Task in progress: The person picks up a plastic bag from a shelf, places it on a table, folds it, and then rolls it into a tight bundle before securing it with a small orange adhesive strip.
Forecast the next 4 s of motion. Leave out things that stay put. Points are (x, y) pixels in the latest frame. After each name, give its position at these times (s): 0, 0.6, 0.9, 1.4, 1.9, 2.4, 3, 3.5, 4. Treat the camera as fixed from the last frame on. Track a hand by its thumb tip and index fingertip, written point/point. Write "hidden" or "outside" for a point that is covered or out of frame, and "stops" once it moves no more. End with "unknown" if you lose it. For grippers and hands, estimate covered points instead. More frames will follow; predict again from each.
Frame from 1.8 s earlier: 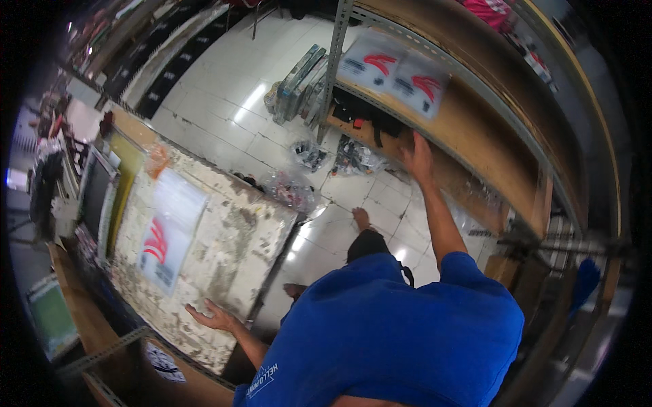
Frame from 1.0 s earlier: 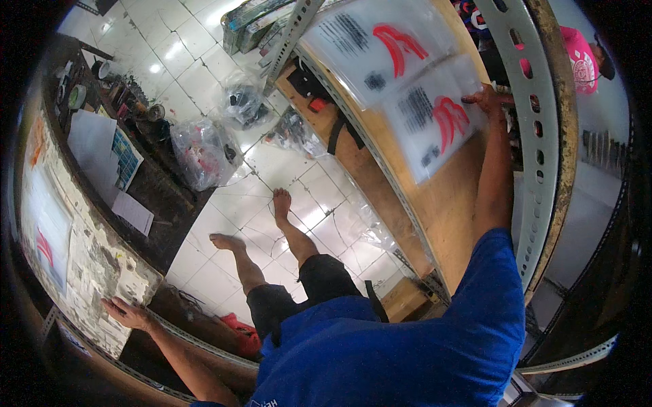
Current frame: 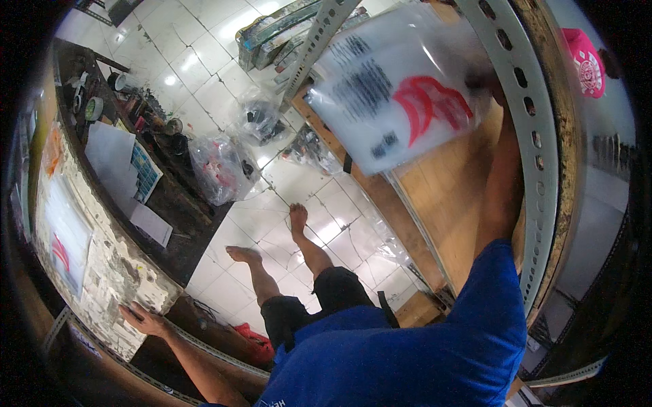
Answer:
stack of clear plastic bags with red logo: (399, 105) (396, 76) (398, 76) (395, 183) outside (104, 376) (119, 341) (117, 329) (111, 327)
left hand: (131, 302)/(120, 304) (134, 304)/(123, 306) (133, 304)/(120, 307) (275, 189)/(348, 171) (221, 316)/(231, 291) (119, 397)/(102, 385) (140, 354)/(134, 345) (115, 333)/(124, 315) (118, 321)/(115, 313)
right hand: (458, 90)/(461, 55) (435, 43)/(446, 24) (443, 50)/(453, 37) (451, 223)/(455, 209) (341, 403)/outside (135, 298)/(124, 293) (122, 295)/(114, 288) (117, 295)/(106, 276) (118, 304)/(106, 273)

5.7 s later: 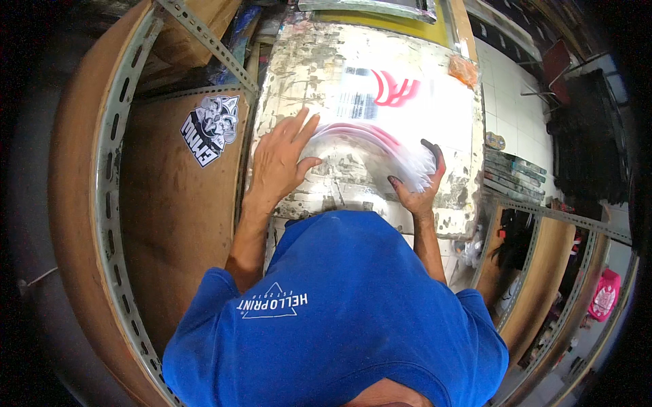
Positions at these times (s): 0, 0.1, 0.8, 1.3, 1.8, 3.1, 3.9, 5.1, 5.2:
stack of clear plastic bags with red logo: (369, 142) (369, 142) (353, 139) (352, 143) (365, 130) (374, 97) stops
left hand: (313, 160)/(313, 112) (312, 160)/(315, 114) (303, 166)/(285, 128) (306, 155)/(300, 147) (319, 122)/(317, 118) (351, 93)/(347, 90) (381, 141)/(387, 100) (394, 141)/(397, 116) (394, 141)/(397, 117)
right hand: (390, 177)/(435, 146) (390, 177)/(434, 145) (389, 178)/(426, 144) (391, 176)/(404, 156) (415, 136)/(420, 123) (397, 107)/(395, 83) (404, 106)/(403, 96) (399, 110)/(398, 95) (397, 110)/(400, 97)

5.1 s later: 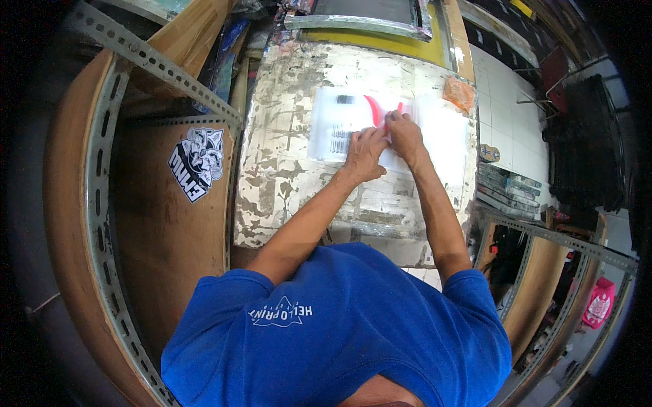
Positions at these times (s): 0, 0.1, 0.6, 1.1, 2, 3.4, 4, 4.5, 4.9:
stack of clear plastic bags with red logo: (361, 120) (361, 120) (363, 120) (361, 121) (363, 126) (375, 124) (380, 126) (381, 128) (386, 128)
left hand: (384, 172)/(387, 146) (383, 171)/(387, 146) (383, 171)/(388, 149) (383, 170)/(389, 148) (344, 124)/(309, 117) (378, 114)/(352, 107) (360, 105)/(353, 105) (376, 124)/(360, 121) (381, 123)/(363, 115)
right hand: (390, 137)/(389, 121) (388, 137)/(391, 123) (403, 136)/(407, 120) (404, 130)/(404, 128) (404, 132)/(400, 135) stops

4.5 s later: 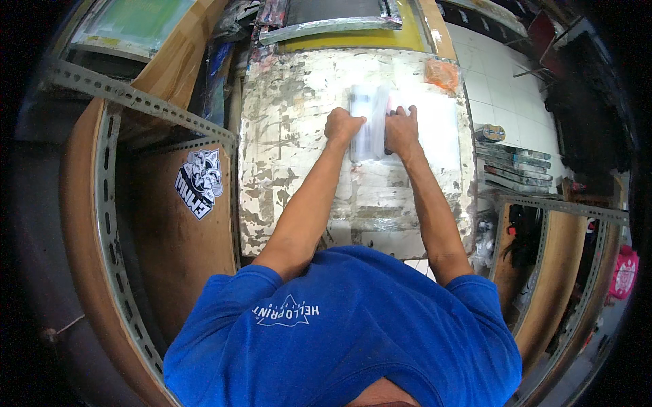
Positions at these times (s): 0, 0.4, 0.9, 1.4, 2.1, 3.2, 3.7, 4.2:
stack of clear plastic bags with red logo: (370, 123) (375, 123) (376, 122) (377, 122) (375, 122) (400, 126) (402, 123) (376, 131)
left hand: (364, 121)/(349, 120) (368, 118)/(351, 113) (371, 120)/(359, 117) (372, 119)/(354, 109) (371, 120)/(357, 119) (367, 121)/(353, 111) (367, 118)/(354, 109) (349, 160)/(328, 132)
right hand: (392, 129)/(390, 128) (393, 128)/(392, 127) (393, 130)/(391, 128) (392, 131)/(391, 127) (393, 132)/(392, 127) (432, 116)/(439, 119) (425, 118)/(431, 112) (373, 161)/(405, 136)

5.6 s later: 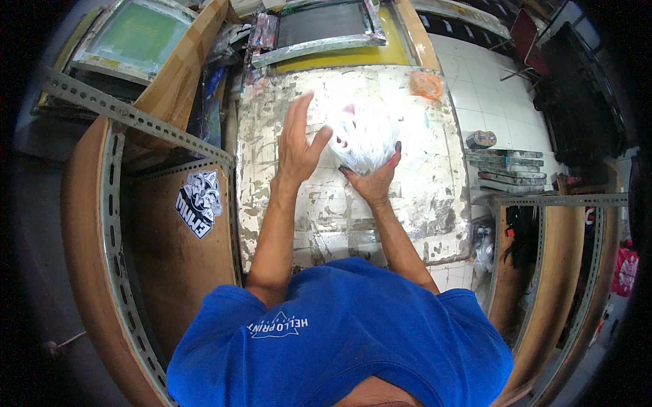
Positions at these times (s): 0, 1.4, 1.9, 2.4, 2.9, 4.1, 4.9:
stack of clear plastic bags with red logo: (363, 134) (370, 148) (364, 135) (372, 139) stops
left hand: (339, 133)/(319, 99) (412, 134)/(399, 85) (413, 146)/(395, 99) (381, 119)/(360, 83) (370, 109)/(371, 100) (355, 114)/(371, 114) (367, 125)/(372, 124)
right hand: (341, 168)/(395, 140) (346, 168)/(388, 144) (348, 166)/(382, 143) (342, 167)/(389, 143) stops

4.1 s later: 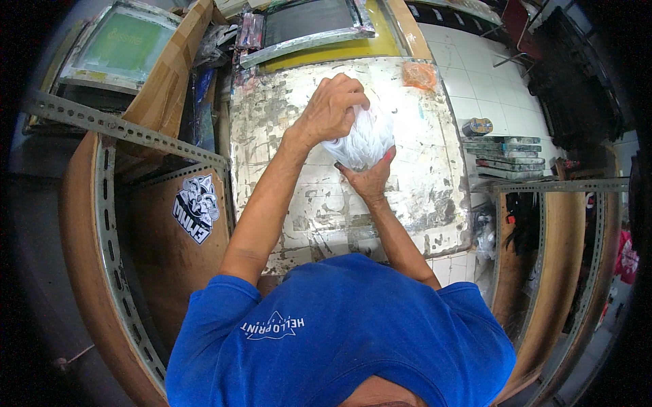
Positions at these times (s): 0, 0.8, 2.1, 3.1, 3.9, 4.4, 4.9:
stack of clear plastic bags with red logo: (362, 132) (365, 133) (353, 124) (335, 125) (326, 132) (323, 137) (314, 139)
left hand: (347, 109)/(363, 108) (361, 120)/(365, 118) (386, 164)/(322, 135) (367, 150)/(311, 140) (353, 149)/(311, 145) (361, 153)/(330, 141) (345, 153)/(319, 146)
right hand: (337, 165)/(387, 137) (338, 163)/(387, 136) (340, 163)/(382, 139) (364, 165)/(365, 151) (351, 160)/(364, 123) (338, 157)/(352, 122) (428, 83)/(448, 83)

